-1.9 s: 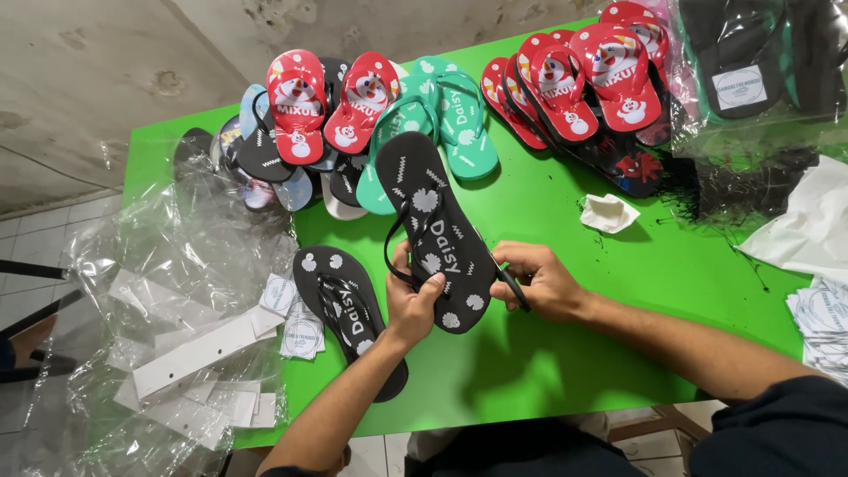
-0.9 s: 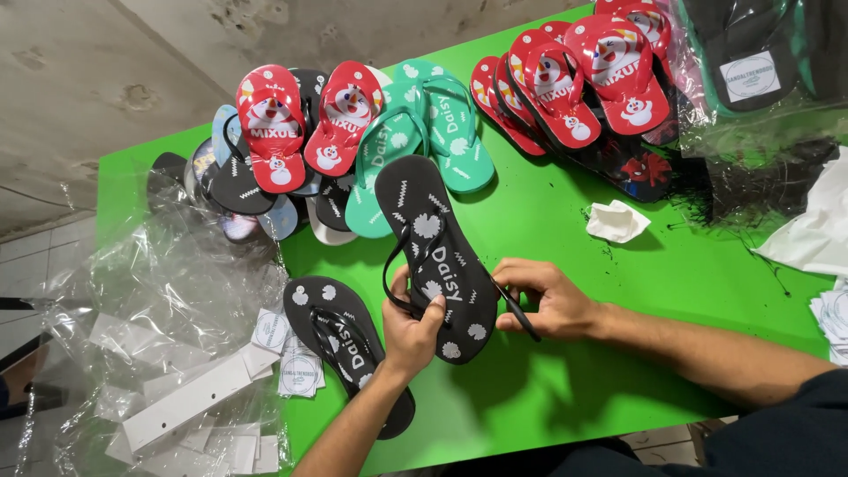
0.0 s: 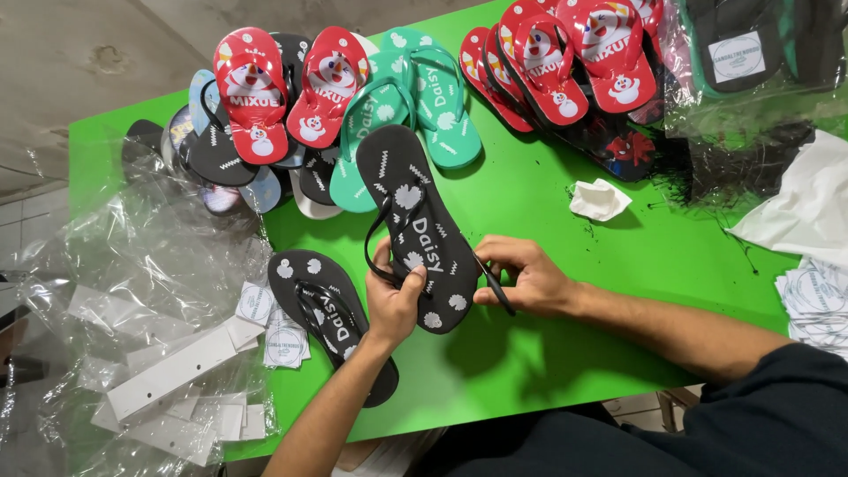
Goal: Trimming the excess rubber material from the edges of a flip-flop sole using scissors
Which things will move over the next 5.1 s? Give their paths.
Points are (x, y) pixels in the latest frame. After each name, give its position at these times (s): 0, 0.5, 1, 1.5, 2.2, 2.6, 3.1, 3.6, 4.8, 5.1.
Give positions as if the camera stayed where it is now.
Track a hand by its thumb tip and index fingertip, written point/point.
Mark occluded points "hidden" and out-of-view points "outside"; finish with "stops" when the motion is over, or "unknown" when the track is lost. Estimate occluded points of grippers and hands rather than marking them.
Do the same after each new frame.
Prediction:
black-handled scissors: (492, 281) (492, 273) (493, 273) (493, 275) (493, 270) (489, 270) (494, 278) (489, 262) stops
right hand: (468, 297)/(466, 276) (473, 291)/(472, 273) (470, 289)/(471, 274) (469, 289)/(471, 271) (474, 290)/(474, 271) (470, 289)/(474, 272) (467, 292)/(470, 272) (473, 289)/(479, 230) (466, 286)/(471, 265) (470, 280)/(475, 265)

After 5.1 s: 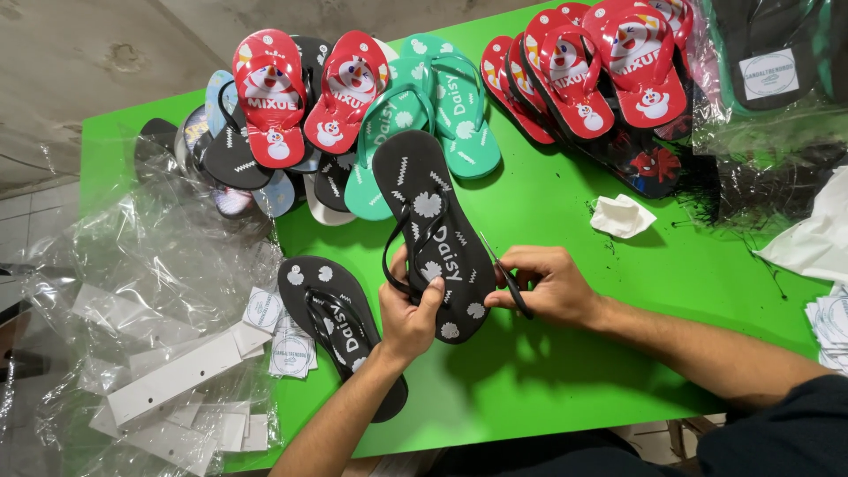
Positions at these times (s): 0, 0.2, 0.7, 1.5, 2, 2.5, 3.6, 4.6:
right hand: (487, 296)/(493, 281) (486, 304)/(493, 285) (486, 300)/(494, 284) (487, 299)/(497, 282) (485, 302)/(494, 283) (484, 303)/(493, 284) (485, 310)/(493, 285) (490, 314)/(495, 291)

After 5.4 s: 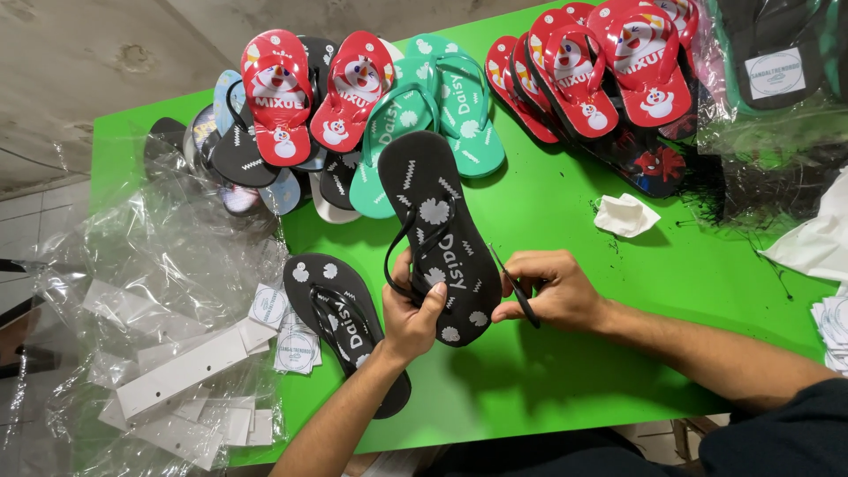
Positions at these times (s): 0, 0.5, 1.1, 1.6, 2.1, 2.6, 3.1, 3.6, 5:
black Daisy flip-flop: (441, 238) (449, 240) (447, 240) (444, 239) (446, 246) (449, 255) (479, 280) (473, 279) (404, 256)
black-handled scissors: (517, 289) (519, 294) (521, 300) (517, 280) (519, 266) (517, 269) (567, 219) (563, 223) (516, 288)
left hand: (437, 282)/(428, 245) (445, 286)/(435, 250) (441, 287)/(433, 252) (437, 284)/(429, 248) (428, 285)/(439, 239) (420, 301)/(450, 244) (433, 310)/(482, 268) (394, 288)/(478, 268) (473, 303)/(478, 279)
right hand: (491, 313)/(503, 294) (486, 317)/(493, 291) (488, 322)/(494, 295) (493, 309)/(501, 287) (496, 290)/(531, 256) (495, 286)/(528, 275) (535, 228)/(572, 182) (534, 239)/(550, 208) (483, 317)/(495, 289)

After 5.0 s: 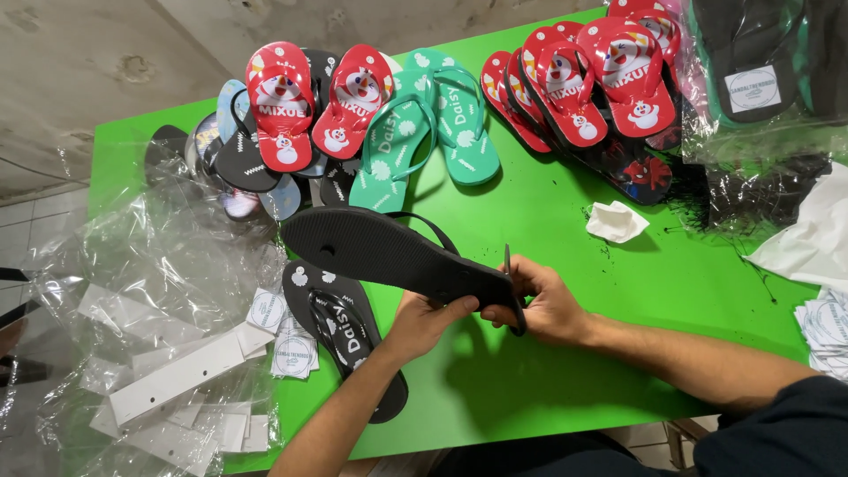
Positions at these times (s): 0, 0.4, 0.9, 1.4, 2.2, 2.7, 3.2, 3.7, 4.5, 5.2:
black Daisy flip-flop: (401, 258) (379, 230) (378, 227) (370, 235) (369, 232) (367, 228) (364, 234) (362, 234) (361, 236) (367, 232)
black-handled scissors: (511, 289) (506, 279) (500, 286) (500, 290) (493, 274) (495, 287) stops
left hand: (470, 306)/(474, 281) (459, 281)/(465, 261) (461, 276)/(466, 262) (466, 294)/(460, 278) (463, 286)/(455, 291) stops
right hand: (480, 318)/(490, 291) (485, 305)/(488, 274) (481, 306)/(502, 275) (481, 318)/(495, 288) (492, 296)/(483, 259) (485, 323)/(485, 268) (485, 313)/(484, 285) (485, 310)/(487, 285) (490, 297)/(488, 280) (486, 307)/(488, 286)

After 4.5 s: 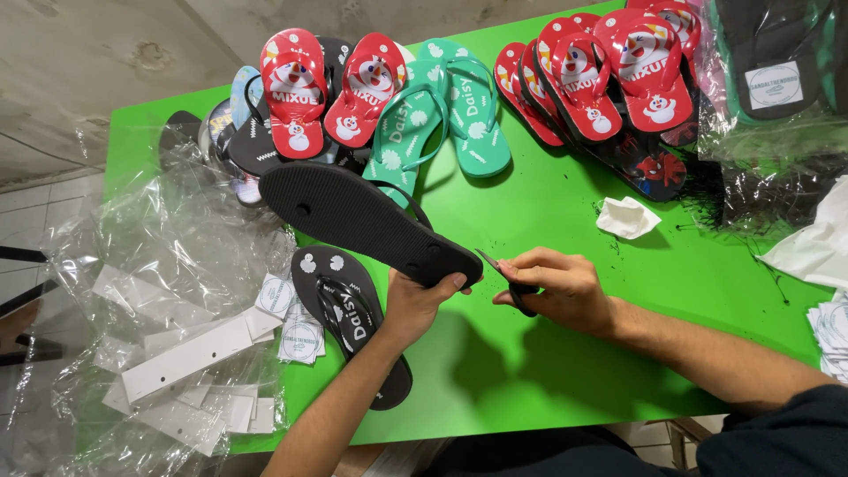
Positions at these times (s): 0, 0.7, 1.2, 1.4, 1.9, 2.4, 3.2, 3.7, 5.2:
right hand: (499, 290)/(498, 272) (495, 299)/(498, 278) (495, 301)/(498, 273) (495, 309)/(499, 277) (496, 302)/(500, 282) (499, 288)/(501, 271) (494, 305)/(499, 284) stops

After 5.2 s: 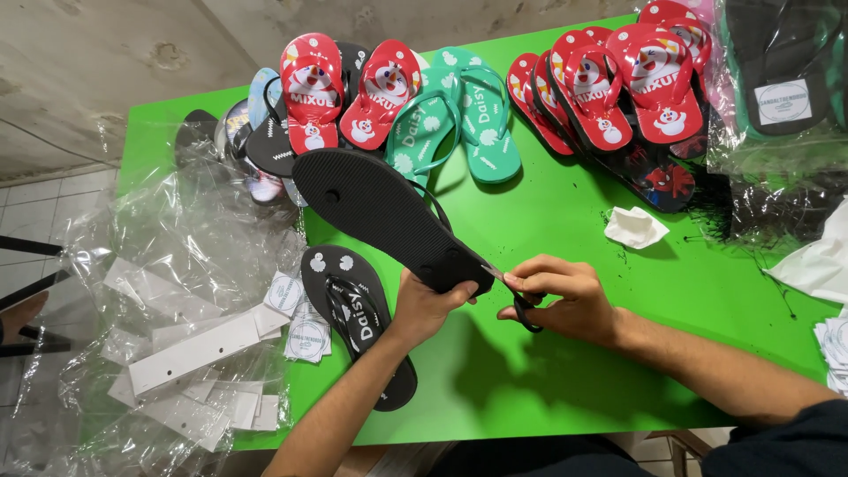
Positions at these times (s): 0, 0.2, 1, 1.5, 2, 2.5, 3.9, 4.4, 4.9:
right hand: (503, 305)/(508, 289) (504, 302)/(507, 287) (499, 315)/(503, 285) (501, 314)/(507, 283) (502, 311)/(508, 295) (507, 306)/(511, 296) (489, 308)/(492, 256) (500, 293)/(498, 266) (497, 307)/(499, 273)

